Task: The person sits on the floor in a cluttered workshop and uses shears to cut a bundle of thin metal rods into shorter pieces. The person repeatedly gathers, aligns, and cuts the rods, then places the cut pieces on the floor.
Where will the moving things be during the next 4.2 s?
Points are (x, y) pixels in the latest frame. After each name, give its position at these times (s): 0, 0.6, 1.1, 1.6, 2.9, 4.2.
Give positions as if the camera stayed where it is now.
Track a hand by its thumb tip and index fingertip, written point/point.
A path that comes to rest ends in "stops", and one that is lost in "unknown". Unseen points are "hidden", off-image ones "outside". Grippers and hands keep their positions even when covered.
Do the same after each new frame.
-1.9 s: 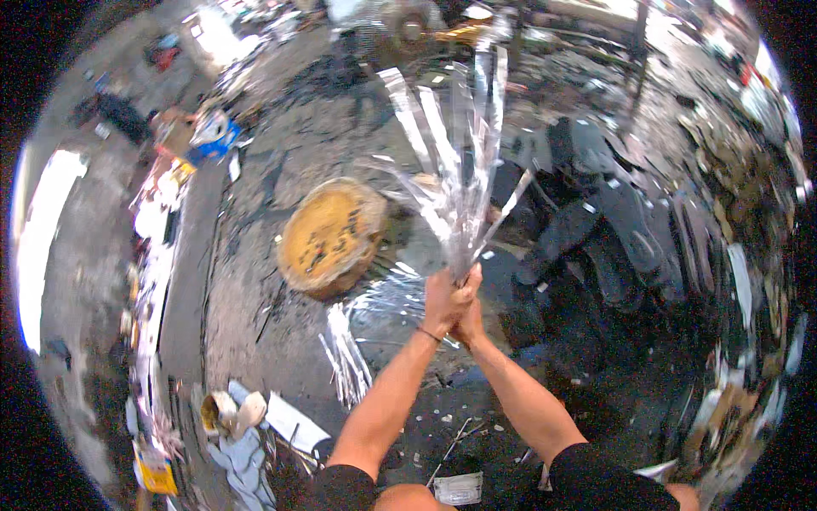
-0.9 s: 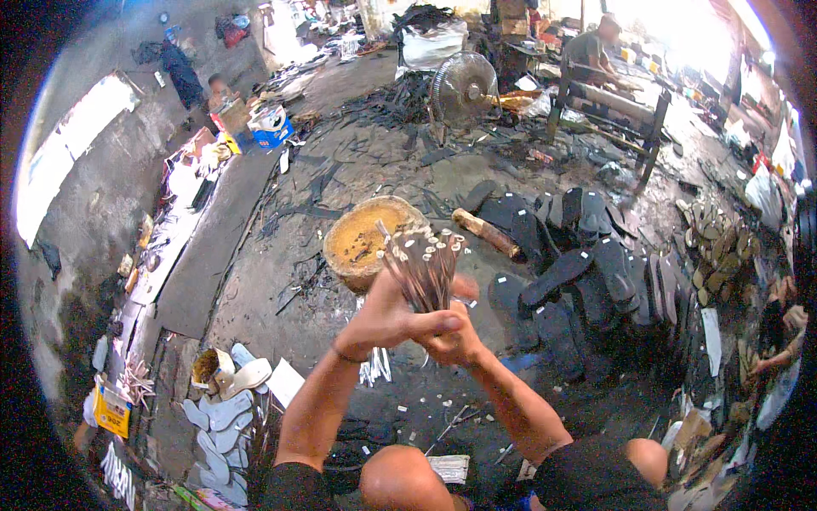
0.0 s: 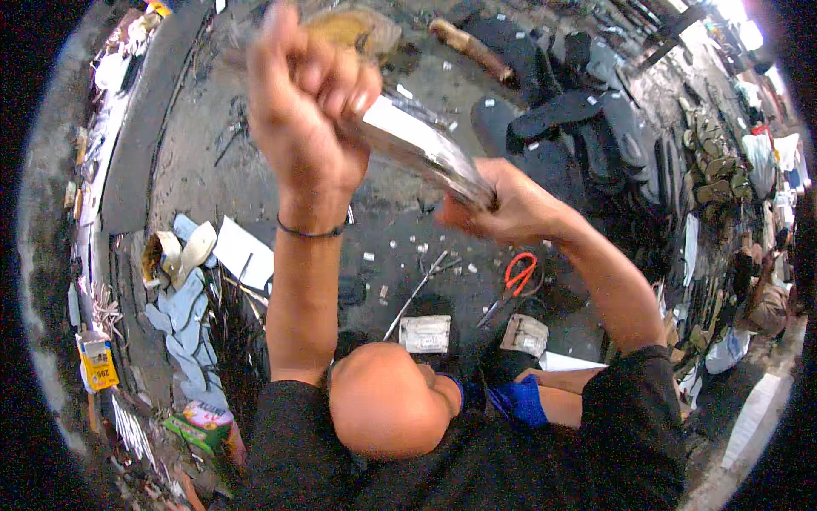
bundle of thin silver rods: (402, 141) (437, 312) (441, 309) (419, 280) (445, 237) (430, 251)
red-handled shears: (511, 286) (511, 286) (511, 286) (511, 286) (509, 294) (450, 293)
left hand: (296, 53)/(320, 105) (380, 241)/(380, 242) (384, 236)/(387, 248) (370, 219)/(369, 239) (440, 258)/(430, 271) (422, 268)/(418, 281)
right hand: (451, 235)/(451, 212) (444, 258)/(442, 251) (430, 288)/(420, 283) (429, 284)/(436, 258) (524, 300)/(516, 287) (439, 302)/(457, 310)

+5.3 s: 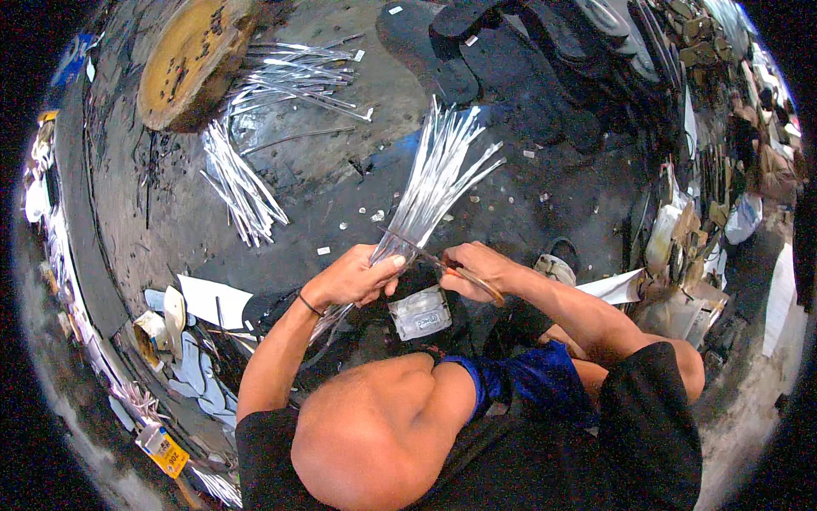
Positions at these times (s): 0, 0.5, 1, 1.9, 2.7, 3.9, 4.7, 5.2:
bundle of thin silver rods: (408, 227) (415, 236) (425, 250) (417, 296) (322, 237) (253, 168) stops
red-handled shears: (447, 266) (455, 271) (467, 277) (466, 284) (588, 169) (584, 195) (590, 185) (591, 192)
pair of black sandals: (268, 314) (268, 314) (268, 314) (268, 314) (268, 314) (268, 314) (268, 314) (290, 373)
left hand: (402, 263)/(392, 283) (406, 255)/(404, 274) (412, 255)/(416, 278) (425, 275)/(417, 295) (367, 220)/(358, 217) (296, 242)/(257, 235) (329, 364)/(287, 322) (321, 383)/(297, 367)
right hand: (449, 281)/(456, 273) (451, 288)/(463, 279) (463, 291)/(472, 283) (461, 299)/(472, 290) (580, 183)/(580, 168) (529, 148)/(518, 119) (597, 194)/(592, 169) (603, 181)/(602, 175)

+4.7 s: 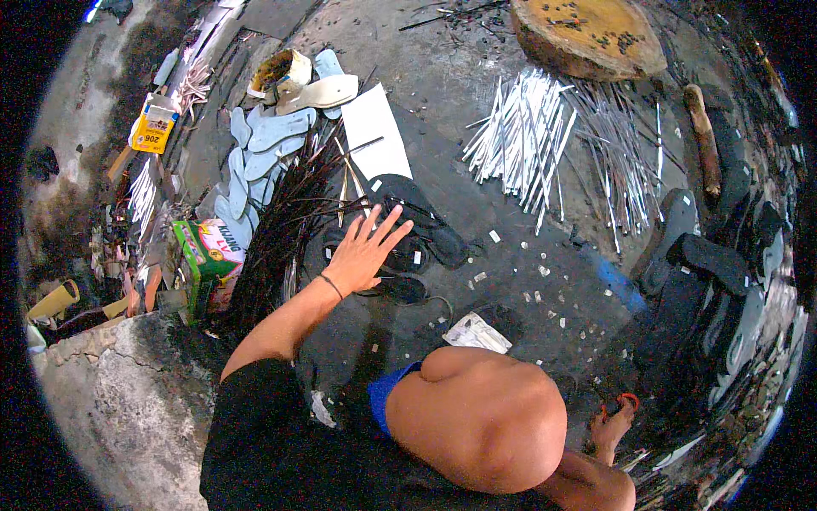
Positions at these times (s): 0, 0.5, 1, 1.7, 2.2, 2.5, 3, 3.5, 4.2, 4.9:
red-handled shears: (618, 405) (608, 407) (667, 427) hidden hidden hidden hidden hidden hidden hidden
pair of black sandals: (415, 236) (363, 253) (275, 99) (242, 76) hidden hidden hidden hidden hidden hidden
left hand: (377, 279)/(408, 226) (350, 278)/(351, 246) (367, 176)/(326, 129) (151, 315)/(166, 314) (213, 73)/(217, 83) outside unknown
right hand: (606, 412)/(624, 399) (615, 411)/(618, 408) (659, 439)/(673, 422) (753, 183)/(736, 160) unknown

